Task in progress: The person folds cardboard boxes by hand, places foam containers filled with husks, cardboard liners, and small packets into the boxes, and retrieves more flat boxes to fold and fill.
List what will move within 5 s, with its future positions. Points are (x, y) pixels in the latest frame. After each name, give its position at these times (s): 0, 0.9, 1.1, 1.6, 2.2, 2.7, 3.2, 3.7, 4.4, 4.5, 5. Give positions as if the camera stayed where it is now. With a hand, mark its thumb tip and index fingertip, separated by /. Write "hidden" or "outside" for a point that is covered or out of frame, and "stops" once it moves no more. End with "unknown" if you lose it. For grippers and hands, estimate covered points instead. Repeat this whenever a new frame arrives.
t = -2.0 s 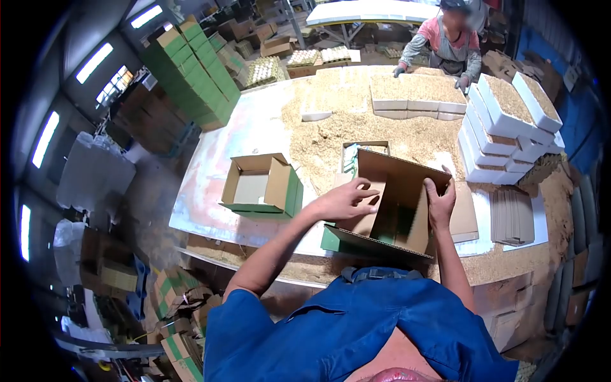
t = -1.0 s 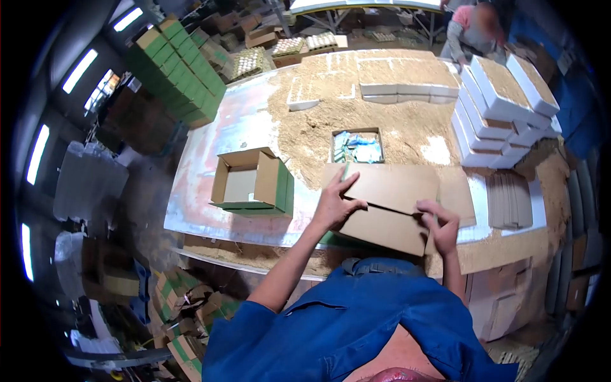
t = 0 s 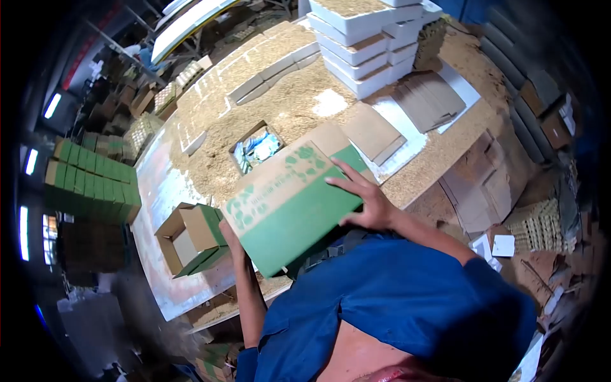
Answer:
green and brown cardboard box: (291, 208) (296, 190) (295, 189) (295, 188) (295, 187) (299, 182) (306, 186) (298, 187) stops
white foam container of husks: outside outside outside outside (415, 4) (374, 87) (305, 163) (291, 178) (304, 179) (304, 181) (299, 191)
left hand: (228, 209)/(245, 211) (262, 200)/(260, 195) (264, 199)/(261, 194) (264, 199)/(259, 195) (264, 198)/(260, 190) (261, 196)/(260, 189) (252, 193)/(263, 189) (245, 198)/(257, 194) (317, 196)/(295, 154) (316, 197)/(297, 158) (319, 193)/(301, 155)
right hand: (339, 223)/(329, 179) (366, 45)/(371, 46) outside outside (445, 14)/(440, 17) (421, 67)/(405, 67) (313, 111)/(309, 113) (286, 135)/(277, 138) (314, 126)/(299, 126) (374, 99)/(362, 88) (434, 127)/(429, 117)

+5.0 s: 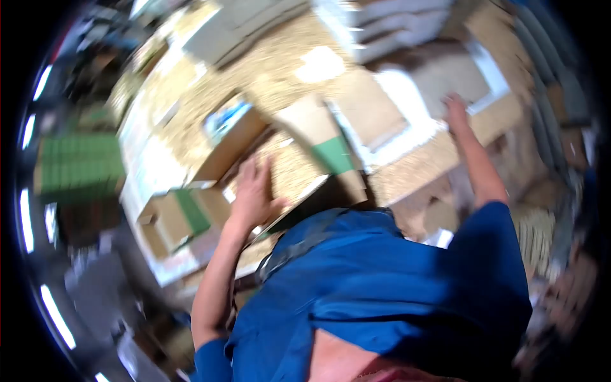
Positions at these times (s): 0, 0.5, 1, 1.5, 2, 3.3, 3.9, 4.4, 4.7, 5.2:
green and brown cardboard box: (267, 174) (267, 174) (267, 174) (267, 174) (267, 174) (267, 174) (271, 179) (274, 178) (273, 176) (244, 184)
flat cardboard liner: (451, 78) (449, 80) (420, 84) (426, 62) (275, 162) (265, 185) (269, 170) stops
small colorful packet: hidden hidden hidden hidden hidden (206, 131) (267, 201) stops
left hand: (288, 202)/(268, 156) (285, 204)/(269, 157) (289, 204)/(268, 157) (283, 197)/(267, 162) (186, 165)/(184, 158) (195, 134)/(194, 135) (239, 195)/(231, 176) (255, 212)/(229, 195) (256, 215)/(231, 197) (208, 238)/(197, 224)
right hand: (447, 113)/(443, 99) (445, 99)/(458, 90) (427, 98)/(435, 94) (453, 72)/(453, 75) (259, 115)/(269, 111) (252, 179)/(243, 173) (298, 143)/(289, 131) (285, 170)/(293, 136) (281, 170)/(286, 141) (291, 160)/(290, 160)

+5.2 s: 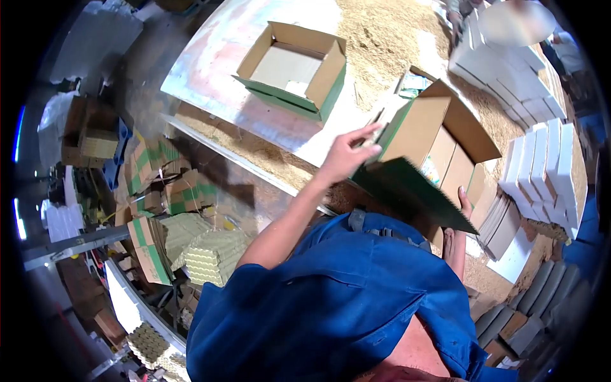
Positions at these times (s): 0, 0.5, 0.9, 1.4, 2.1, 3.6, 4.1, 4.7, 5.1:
green and brown cardboard box: (428, 158) (338, 58) (292, 59) (294, 59) (289, 50) stops
green and brown cardboard box: (407, 155) (407, 155) (407, 155) (407, 155) (443, 184) (490, 240) (479, 222) (471, 208) (449, 187)
left hand: (377, 151)/(378, 126) (255, 62)/(263, 70) (247, 53)/(250, 52) (245, 53)/(255, 59) (365, 147)/(366, 134) (383, 170)/(387, 170) (405, 129)/(406, 118) (399, 217)/(428, 172) (404, 188)/(420, 157)
right hand: (460, 189)/(450, 183) (377, 80)/(366, 80) (319, 73)/(336, 79) (329, 86)/(349, 86) (462, 213)/(469, 211) (505, 233)/(512, 215) (506, 231)/(520, 206) (498, 183)/(505, 170) (457, 176)/(465, 168)

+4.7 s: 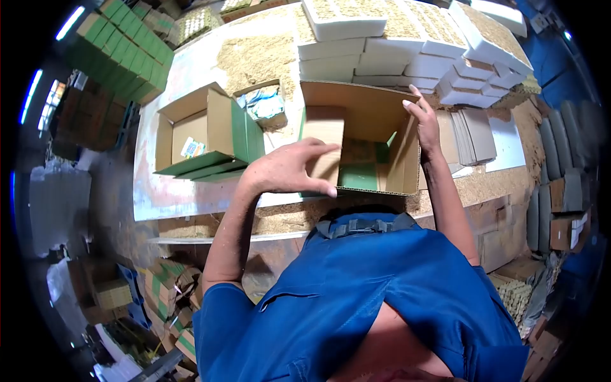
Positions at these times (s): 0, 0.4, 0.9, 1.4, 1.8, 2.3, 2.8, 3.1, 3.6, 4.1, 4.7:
green and brown cardboard box: (361, 141) (361, 140) (355, 142) (356, 151) (342, 135) (358, 163) (357, 157) (359, 142) (360, 146) (365, 146) (368, 143)
left hand: (333, 194)/(336, 144) (326, 170)/(326, 139) (328, 154)/(287, 114) (325, 154)/(308, 119) (298, 120)/(297, 100) (291, 142)/(308, 152) (313, 134)/(324, 131) (297, 135)/(310, 136) (321, 147)/(308, 129) (324, 149)/(306, 128) (323, 148)/(303, 126)
right hand: (406, 102)/(409, 87) (380, 127)/(383, 116) (389, 92)/(384, 74) (419, 167)/(417, 135) (411, 174)/(412, 127) (404, 190)/(406, 164) (371, 92)/(398, 108) (371, 89)/(392, 103) (386, 9)/(395, 13) (372, 11)/(375, 18) (375, 22)/(375, 31)

